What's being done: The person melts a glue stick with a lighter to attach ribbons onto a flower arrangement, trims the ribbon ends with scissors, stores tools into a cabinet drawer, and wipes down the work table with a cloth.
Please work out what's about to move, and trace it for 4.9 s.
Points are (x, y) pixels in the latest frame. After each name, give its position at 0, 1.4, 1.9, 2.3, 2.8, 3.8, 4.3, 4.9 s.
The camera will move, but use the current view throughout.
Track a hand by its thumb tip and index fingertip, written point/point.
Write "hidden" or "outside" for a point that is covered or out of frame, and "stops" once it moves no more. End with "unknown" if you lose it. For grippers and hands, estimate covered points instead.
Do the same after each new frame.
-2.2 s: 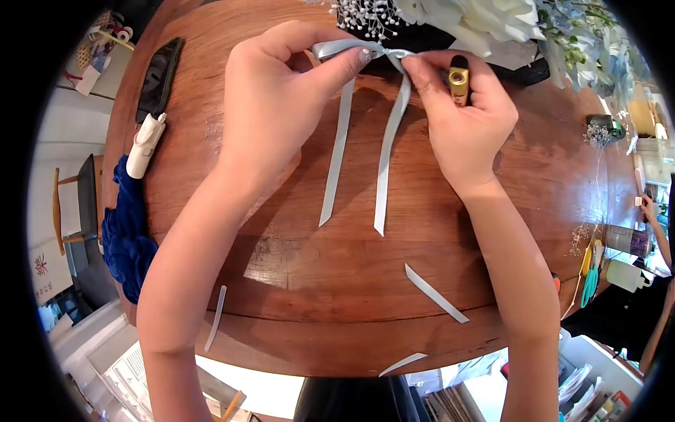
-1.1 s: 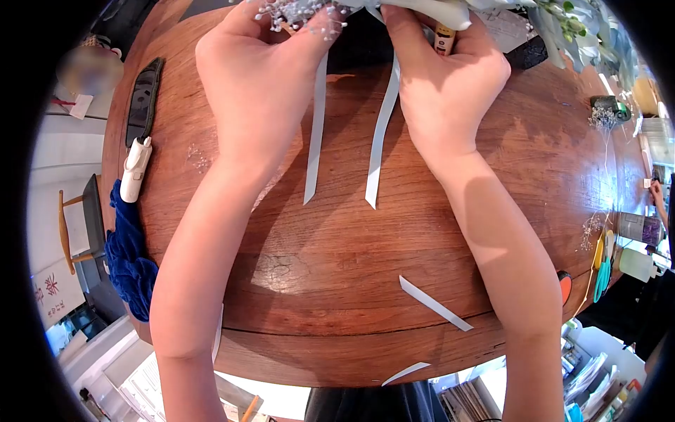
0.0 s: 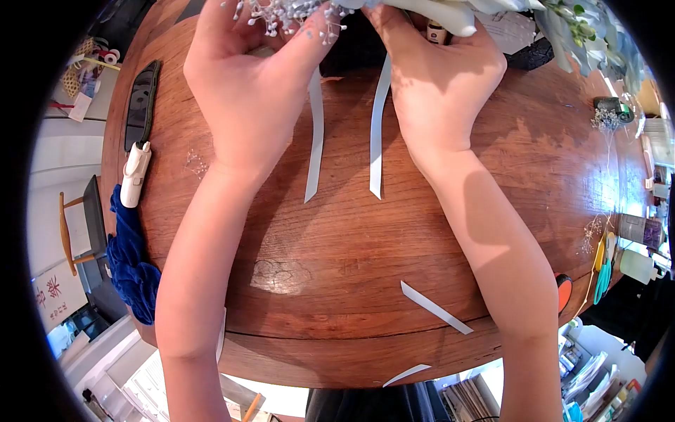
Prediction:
light blue ribbon bow with long tails: (353, 5) (331, 86) (332, 92) (322, 88) (323, 90) (356, 72) (360, 92) (377, 83)
yellow lighter: (437, 32) hidden hidden hidden hidden (504, 55) (460, 85) hidden
left hand: (335, 18)/outside (303, 40)/(296, 13) (309, 32)/(293, 26) (306, 40)/(296, 22) (302, 45)/(299, 34) (320, 25)/(306, 12) (366, 94)/(365, 107) (387, 45)/(371, 59)
right hand: (386, 6)/outside (412, 27)/(426, 21) (405, 14)/(422, 43) (401, 24)/(421, 37) (399, 17)/(427, 43) (431, 37)/(449, 53) (403, 83)/(399, 96) outside/(475, 421)

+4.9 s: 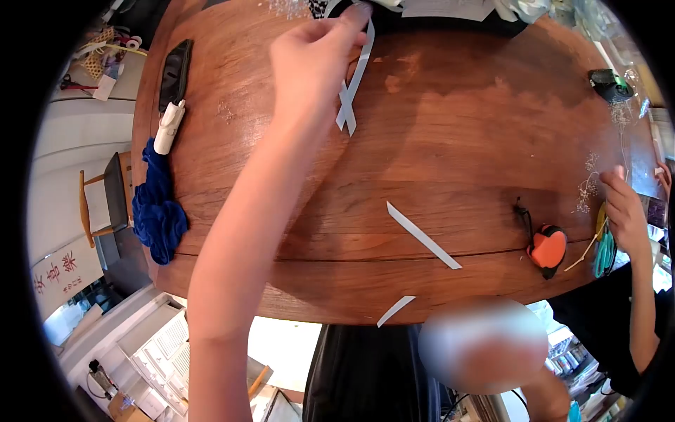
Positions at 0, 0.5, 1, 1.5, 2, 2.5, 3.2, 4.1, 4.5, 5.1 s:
light blue ribbon bow with long tails: (356, 42) (355, 69) stops
yellow lighter: hidden hidden hidden hidden (512, 382) (449, 175) (480, 165) stops
small tape roll: hidden hidden hidden hidden (488, 400) (488, 326) (462, 188) stops
left hand: (359, 16)/(353, 28) (347, 382)/(344, 385) (272, 402)/(275, 404) outside outside outside unknown
right hand: (453, 382)/(463, 370) (488, 381)/(489, 377) (493, 382)/(496, 379) outside (493, 407)/(502, 396) (471, 186)/(471, 177) unknown

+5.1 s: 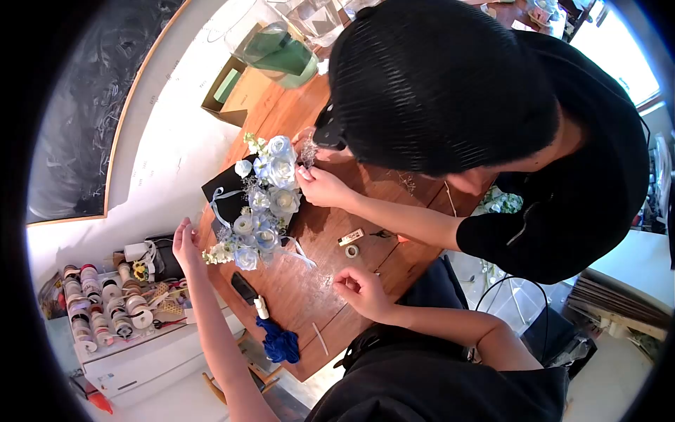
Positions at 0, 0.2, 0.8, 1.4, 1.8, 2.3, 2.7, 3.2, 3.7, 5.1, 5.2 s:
large black-handled scissors: (480, 143) (480, 143) (480, 143) (480, 143) (480, 143) (480, 143) (480, 143) (485, 163) (251, 259) (247, 171) (246, 164)
light blue ribbon bow: (216, 197) (216, 197) (216, 197) (212, 205) (190, 229) (217, 197) (213, 198) (208, 203) (198, 208) (207, 205) (213, 202)
left hand: (187, 225)/(186, 219) (191, 228)/(188, 221) (252, 324)/(249, 318) (274, 382)/(273, 379) (188, 274)/(183, 272) (222, 214)/(218, 214) (203, 233)/(204, 238) (198, 236)/(199, 236) (199, 236)/(203, 237) (219, 193)/(217, 200) (226, 190)/(225, 197)
right hand: (333, 286)/(337, 282) (347, 285)/(350, 280) (306, 274)/(307, 273) (221, 193)/(222, 188) (229, 227)/(227, 224) (419, 253)/(419, 249) (463, 169)/(470, 152) (485, 178)/(483, 173) (249, 260)/(253, 277) (221, 204)/(245, 197) (219, 204)/(246, 193)

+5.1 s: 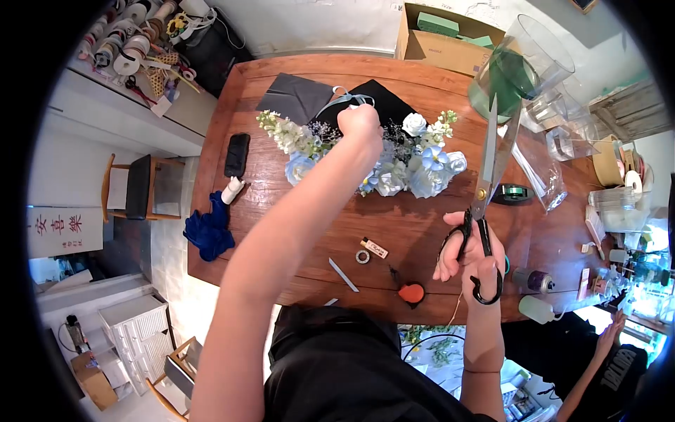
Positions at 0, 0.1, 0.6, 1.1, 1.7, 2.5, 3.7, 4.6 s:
large black-handled scissors: (480, 206) (493, 211) (461, 155) (407, 104) (413, 112) (407, 174) (439, 263) (452, 273)
light blue ribbon bow: (351, 97) (352, 97) (352, 96) (344, 92) (339, 89) (352, 99) stops
left hand: (374, 107)/(366, 109) (375, 109)/(367, 111) (372, 130)/(373, 138) (359, 131)/(357, 139) (348, 119)/(348, 126) (308, 110)/(307, 107) (243, 282)/(235, 287) (274, 128)/(280, 111)
right hand: (492, 262)/(451, 215) (504, 275)/(462, 221) (478, 198)/(465, 168) (424, 121)/(437, 113) (436, 135)/(443, 125) (426, 196)/(403, 203) (413, 277)/(429, 256) (405, 164)/(405, 153)

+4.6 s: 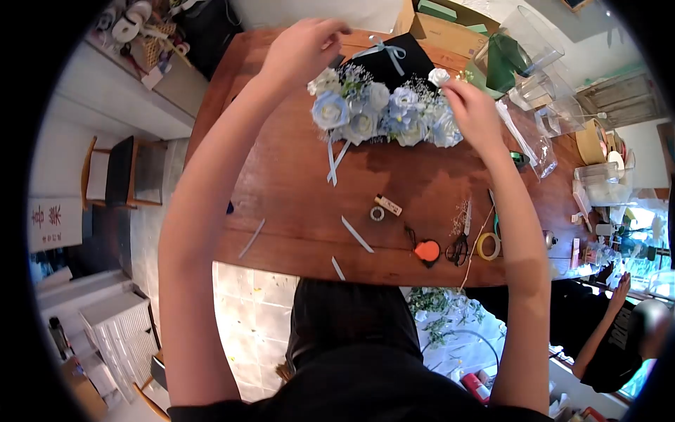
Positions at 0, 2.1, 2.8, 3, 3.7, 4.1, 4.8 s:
large black-handled scissors: (462, 236) (462, 236) (462, 236) (462, 236) (462, 236) (468, 229) (525, 222)

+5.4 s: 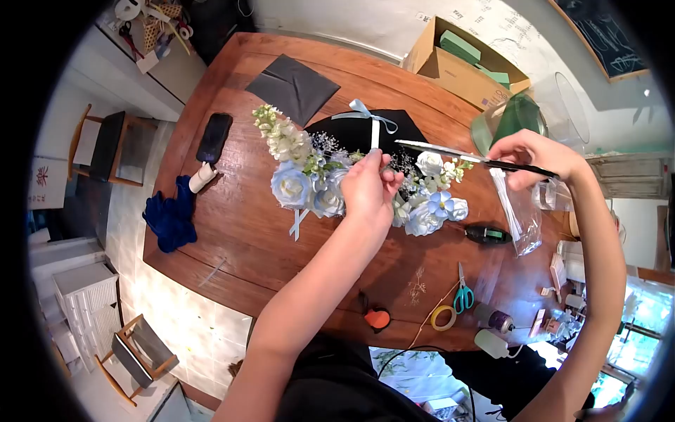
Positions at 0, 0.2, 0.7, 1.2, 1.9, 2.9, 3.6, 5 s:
large black-handled scissors: (480, 160) (446, 147) (426, 141) (489, 170) (443, 296) (364, 175) (409, 295) (397, 286)
left hand: (375, 150)/(382, 155) (372, 149)/(377, 153) (377, 147)/(382, 150) (409, 288)/(411, 286) (337, 120)/(334, 102) (348, 120)/(338, 130) (184, 299)/(178, 296) (353, 111)/(350, 104)
right hand: (508, 190)/(492, 168) (472, 171)/(461, 156) (448, 172)/(443, 150) (511, 217)/(497, 176) (419, 335)/(429, 289) (353, 179)/(348, 198) (409, 314)/(417, 291) (399, 122)/(405, 124)

